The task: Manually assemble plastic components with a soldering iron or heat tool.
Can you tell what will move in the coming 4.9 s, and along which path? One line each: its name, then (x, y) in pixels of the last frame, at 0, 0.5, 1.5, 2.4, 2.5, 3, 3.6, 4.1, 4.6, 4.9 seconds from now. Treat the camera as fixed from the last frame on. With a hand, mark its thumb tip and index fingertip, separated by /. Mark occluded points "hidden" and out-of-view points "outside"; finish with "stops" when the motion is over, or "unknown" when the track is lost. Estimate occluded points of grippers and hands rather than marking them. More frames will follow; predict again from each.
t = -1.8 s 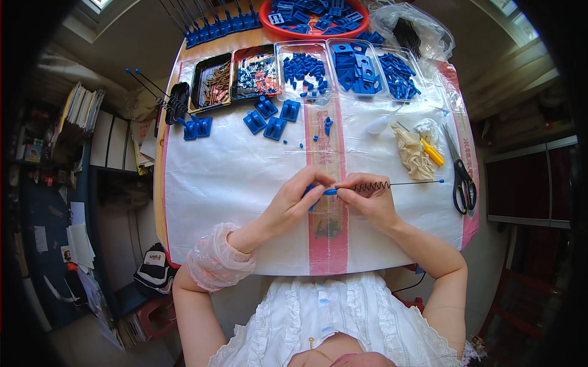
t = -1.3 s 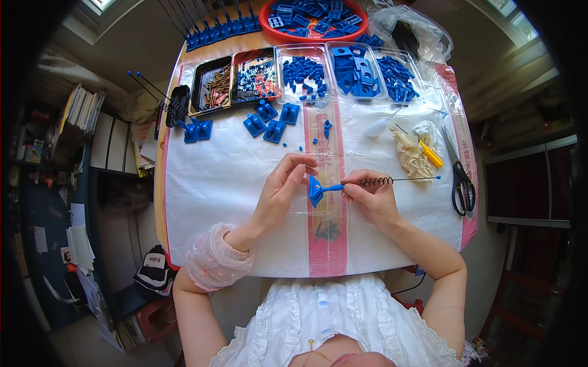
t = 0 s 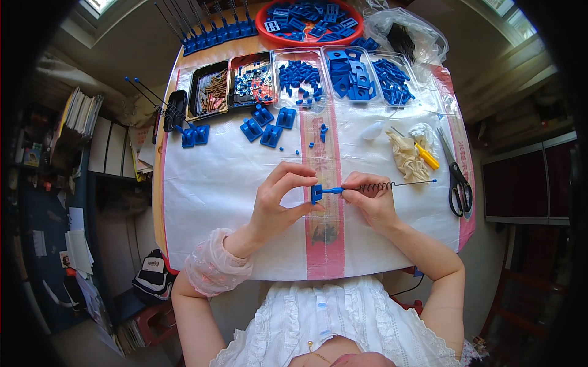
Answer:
coiled antenna with blue base and tip: (364, 188) (363, 191) (353, 208) (353, 211) (351, 210) (359, 195) (357, 189) (356, 193) (355, 181) (349, 175)
left hand: (318, 206)/(314, 180) (322, 208)/(321, 182) (321, 208)/(320, 202) (325, 205)/(321, 204) (320, 201)/(318, 199) (310, 190)/(312, 180) (330, 206)/(331, 198) (328, 207)/(329, 208) (326, 204)/(331, 199) (325, 203)/(332, 196)

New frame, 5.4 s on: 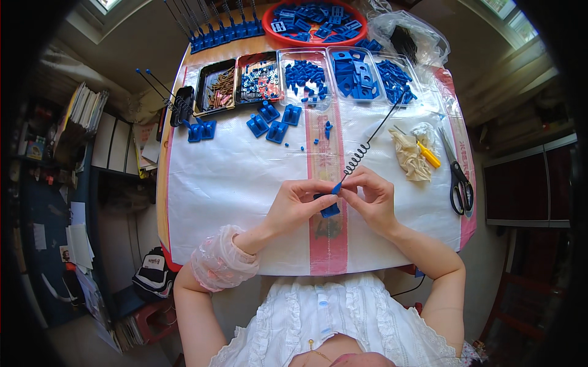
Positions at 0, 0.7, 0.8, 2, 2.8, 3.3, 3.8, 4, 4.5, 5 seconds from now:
coiled antenna with blue base and tip: (349, 169) (337, 170) (337, 170) (335, 175) (333, 174) (342, 170) (363, 190) (365, 191) (362, 199) (360, 201)

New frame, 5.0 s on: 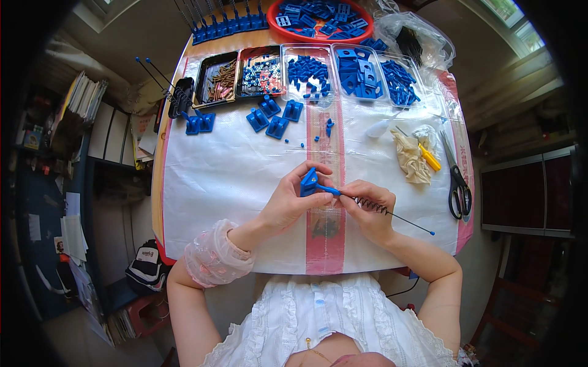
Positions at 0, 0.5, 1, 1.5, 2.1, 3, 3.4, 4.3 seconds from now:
coiled antenna with blue base and tip: (359, 201) (359, 203) (355, 209) (361, 203) (337, 187) (149, 117) (157, 111) (159, 109)
left hand: (330, 198)/(329, 171) (330, 198)/(328, 173) (327, 196)/(328, 179) (330, 204)/(332, 164) (320, 208)/(323, 196) (168, 125)/(164, 126) (175, 122)/(171, 123) (234, 140)/(229, 136)
right hand: (342, 200)/(341, 193) (341, 201)/(341, 195) (339, 207)/(337, 199) (344, 202)/(344, 195) (341, 210)/(340, 185) (343, 206)/(334, 197) (341, 210)/(333, 203) (338, 213)/(335, 204)

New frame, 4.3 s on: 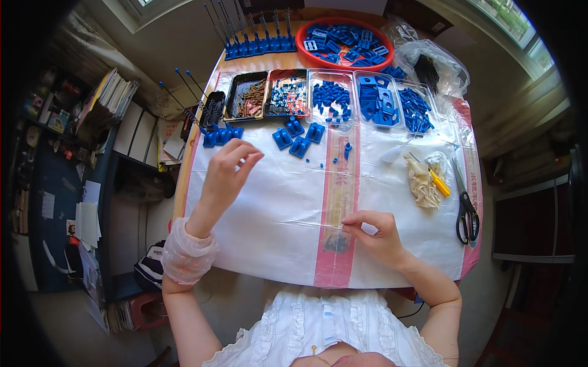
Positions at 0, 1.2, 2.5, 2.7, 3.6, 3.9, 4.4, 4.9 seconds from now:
blue rectangular plastic base: (282, 139) (334, 194) (336, 197) (337, 196) (338, 197) (338, 198) stops
black coiled antenna wire: hidden hidden hidden hidden (387, 146) (374, 168) (360, 181) (405, 167)
left hand: (259, 154)/(254, 151) (327, 192)/(333, 188) (331, 198)/(333, 194) (333, 199)/(334, 195) (338, 198)/(336, 194) (337, 198)/(335, 195) (335, 198)/(335, 194) (310, 168)/(311, 164)
right hand: (349, 230)/(346, 221) (391, 192)/(391, 185) (423, 73)/(428, 67) (432, 73)/(438, 73) (363, 177)/(365, 176) (349, 190)/(353, 185) (344, 194)/(347, 190) (366, 182)/(368, 176)

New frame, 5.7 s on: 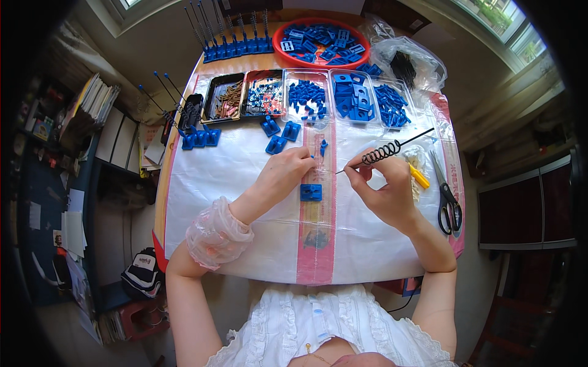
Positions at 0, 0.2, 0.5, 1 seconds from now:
black coiled antenna wire: (381, 152) (380, 153) (395, 154) (395, 158)
small blue plastic cap: (312, 157) (314, 158) (322, 168) (325, 174)
left hand: (306, 169)/(312, 165) (304, 168)/(308, 163) (316, 170)/(309, 164) (319, 175)/(311, 170)

